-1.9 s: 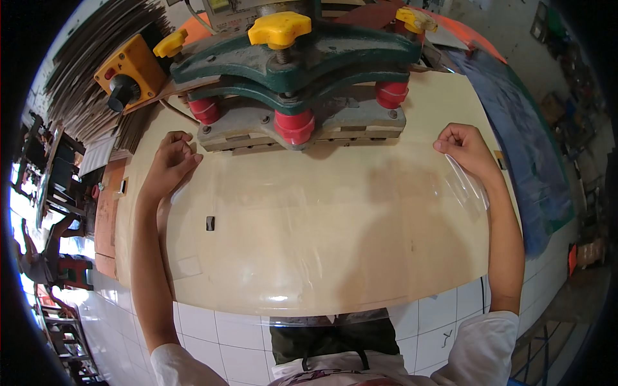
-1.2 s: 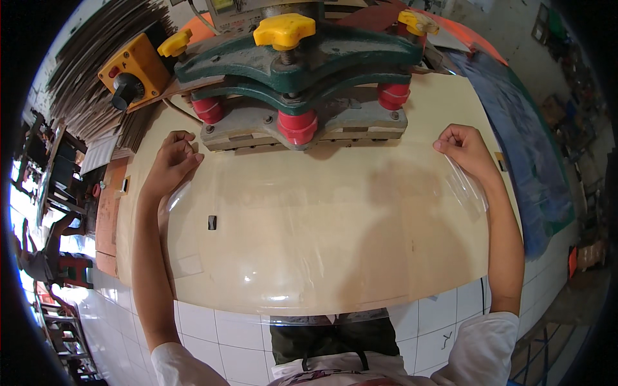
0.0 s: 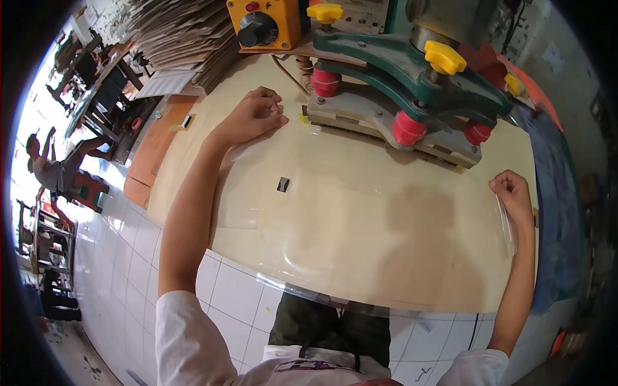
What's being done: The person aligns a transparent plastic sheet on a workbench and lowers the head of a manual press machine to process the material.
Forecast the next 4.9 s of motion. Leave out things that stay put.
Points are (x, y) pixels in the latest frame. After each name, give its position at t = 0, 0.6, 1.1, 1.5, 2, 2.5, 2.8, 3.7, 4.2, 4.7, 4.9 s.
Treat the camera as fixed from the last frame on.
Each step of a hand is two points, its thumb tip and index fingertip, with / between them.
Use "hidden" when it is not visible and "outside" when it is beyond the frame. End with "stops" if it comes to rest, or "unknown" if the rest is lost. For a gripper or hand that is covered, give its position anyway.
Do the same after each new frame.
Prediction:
transparent plastic sheet: (362, 224) (362, 223) (370, 222) (374, 220) (381, 222) (405, 247) (383, 231) (381, 231) stops
left hand: (283, 120)/(269, 120) (283, 120)/(269, 120) (281, 120)/(269, 120) (260, 110)/(262, 117) (257, 108)/(264, 110) (245, 138)/(244, 141) (186, 172)/(193, 186) (174, 171)/(182, 189) stops
right hand: (491, 183)/(496, 188) (492, 183)/(496, 187) (489, 183)/(493, 187) (513, 164)/(515, 168) (552, 169)/(551, 173) (585, 263)/(580, 264) (522, 270)/(517, 287) (527, 271)/(516, 290) stops

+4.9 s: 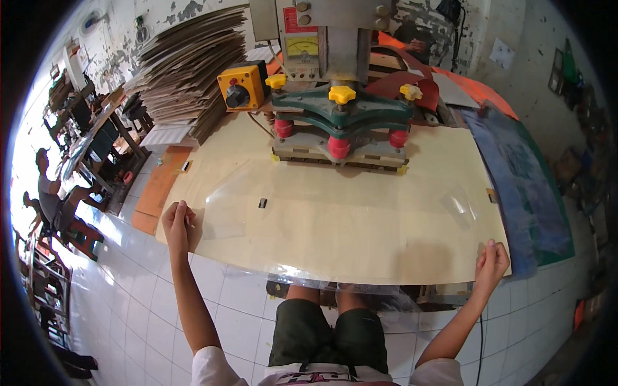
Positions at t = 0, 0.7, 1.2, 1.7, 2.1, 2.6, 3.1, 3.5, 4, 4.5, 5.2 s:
transparent plastic sheet: (335, 227) (331, 229) (330, 233) (331, 232) (331, 230) (329, 228) (328, 229) (326, 230) (319, 237) (352, 250) (385, 240)
left hand: (181, 200)/(188, 215) (187, 199)/(195, 213) (195, 205)/(202, 218) (196, 206)/(203, 219) (195, 206)/(203, 219) (193, 208)/(199, 223) (191, 210)/(196, 225) (191, 209)/(197, 223) (193, 210)/(200, 221) (314, 215)/(317, 193) (383, 197)/(382, 191)
right hand: (493, 239)/(489, 258) (491, 234)/(487, 253) (484, 239)/(479, 256) (480, 239)/(475, 255) (479, 240)/(474, 257) (453, 215)/(456, 219) (433, 194)/(440, 180) (439, 194)/(439, 185) (467, 202)/(468, 199) (537, 239)/(539, 236) (538, 232)/(546, 213)

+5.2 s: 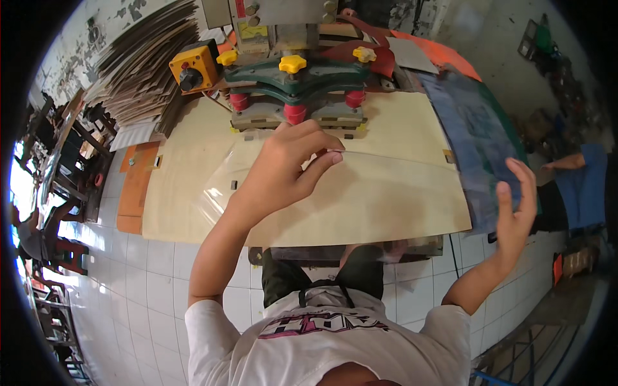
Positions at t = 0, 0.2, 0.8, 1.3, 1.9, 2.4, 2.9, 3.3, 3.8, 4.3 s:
transparent plastic sheet: (343, 198) (344, 206) (350, 210) (350, 215) (344, 224) (329, 241) (341, 271) (367, 242) (433, 235) (385, 198)
left hand: (337, 158)/(334, 152) (349, 162)/(346, 156) (296, 146)/(288, 145) (288, 151)/(282, 148) (285, 167)/(285, 166) (295, 173)/(293, 172) (333, 210)/(333, 207) (348, 232)/(355, 202) (363, 262)/(378, 232) (320, 230)/(312, 202)
right hand: (500, 184)/(507, 166) (423, 180)/(426, 156) (423, 142)/(417, 162) (443, 150)/(433, 170) (444, 176)/(432, 187) (449, 246)/(410, 241) (355, 248)/(355, 258) (405, 251)/(397, 246) (422, 157)/(438, 167) (416, 125)/(425, 136)

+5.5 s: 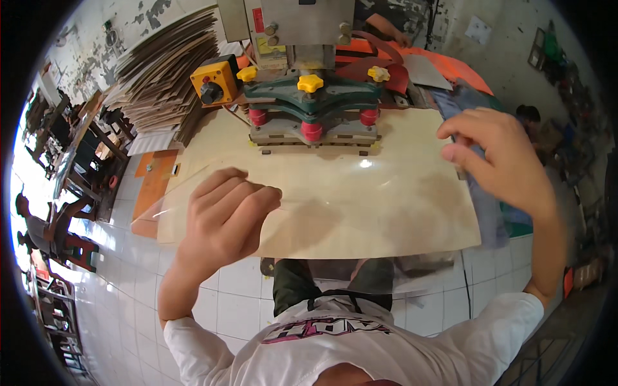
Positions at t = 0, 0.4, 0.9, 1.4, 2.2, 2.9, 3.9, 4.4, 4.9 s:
transparent plastic sheet: (343, 207) (315, 249) (310, 257) (333, 221) (322, 207) (316, 208) (323, 217) stops
left hand: (270, 200)/(270, 201) (266, 249)/(270, 233) (235, 240)/(228, 229) (224, 234)/(203, 225) (192, 200)/(187, 200) (243, 181)/(241, 171) (317, 224)/(320, 198) (316, 225)/(318, 199) unknown
right hand: (445, 167)/(452, 152) (394, 265)/(385, 230) (380, 258)/(377, 245) (467, 169)/(463, 165) (470, 185)/(466, 185) (413, 170)/(409, 161) (340, 231)/(337, 202) (388, 223)/(384, 202) (360, 238)/(362, 211)

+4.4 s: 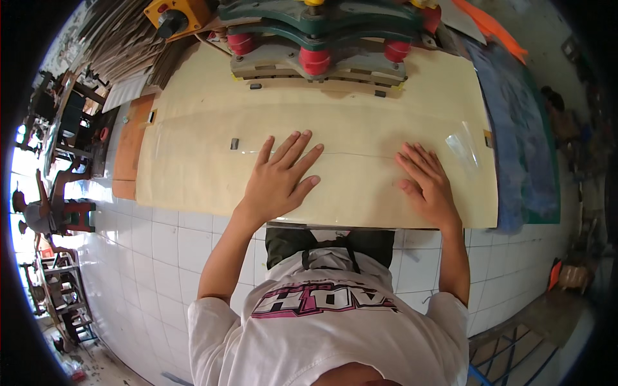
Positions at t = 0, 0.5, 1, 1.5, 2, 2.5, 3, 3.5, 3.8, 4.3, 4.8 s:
transparent plastic sheet: (323, 169) (323, 168) (320, 168) (307, 167) (306, 166) (304, 166) (304, 153) (319, 148) (319, 144) (328, 146) (319, 149)
right hand: (401, 183)/(400, 157) (367, 198)/(372, 166) (350, 195)/(357, 164) (352, 195)/(358, 162) (353, 195)/(359, 163) (353, 193)/(358, 160) (353, 177)/(363, 145) (408, 132)/(418, 106) (406, 117)/(416, 87) (411, 122)/(420, 90) (412, 118)/(418, 87)

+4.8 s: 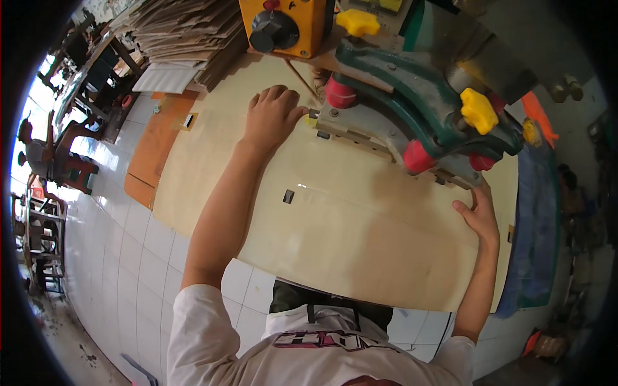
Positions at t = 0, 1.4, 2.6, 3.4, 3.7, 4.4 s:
transparent plastic sheet: (365, 214) (360, 209) (354, 208) (366, 215) stops
left hand: (303, 109)/(294, 98) (294, 105)/(288, 93) (294, 104)/(287, 93) (282, 103)/(282, 89) (282, 104)/(282, 89) (287, 105)/(284, 92)

